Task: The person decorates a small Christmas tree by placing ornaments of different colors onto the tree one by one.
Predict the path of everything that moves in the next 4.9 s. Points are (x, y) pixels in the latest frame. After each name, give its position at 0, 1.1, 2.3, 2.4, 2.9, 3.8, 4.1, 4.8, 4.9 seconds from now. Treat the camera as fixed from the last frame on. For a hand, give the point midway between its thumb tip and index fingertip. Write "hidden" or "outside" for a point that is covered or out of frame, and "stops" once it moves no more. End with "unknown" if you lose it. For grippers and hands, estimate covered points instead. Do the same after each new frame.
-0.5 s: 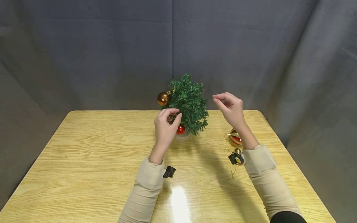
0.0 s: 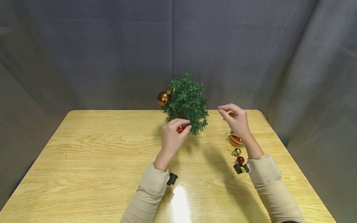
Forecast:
small dark red ball ornament: (240, 160) (240, 160) (240, 160) (240, 160) (240, 160) (239, 160) (237, 157) (232, 148) (231, 147)
left hand: (191, 123) (197, 127) stops
right hand: (217, 110) (231, 134) (237, 155) (237, 155) (237, 157) (236, 156) (234, 154) (229, 146) (228, 145)

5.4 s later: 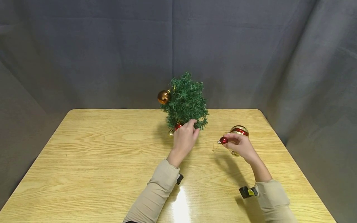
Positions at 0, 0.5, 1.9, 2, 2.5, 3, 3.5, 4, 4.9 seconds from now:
small dark red ball ornament: (224, 141) (219, 135) (211, 131) (212, 131) (216, 133) (210, 139) (202, 144) (197, 144) (199, 141)
left hand: (198, 124) (198, 127) (204, 131) (205, 132) (202, 133) (202, 131) (203, 131) (202, 129) (198, 127)
right hand: (222, 139) (218, 135) (211, 130) (211, 130) (214, 132) (209, 138) (201, 142) (201, 132) (202, 128)

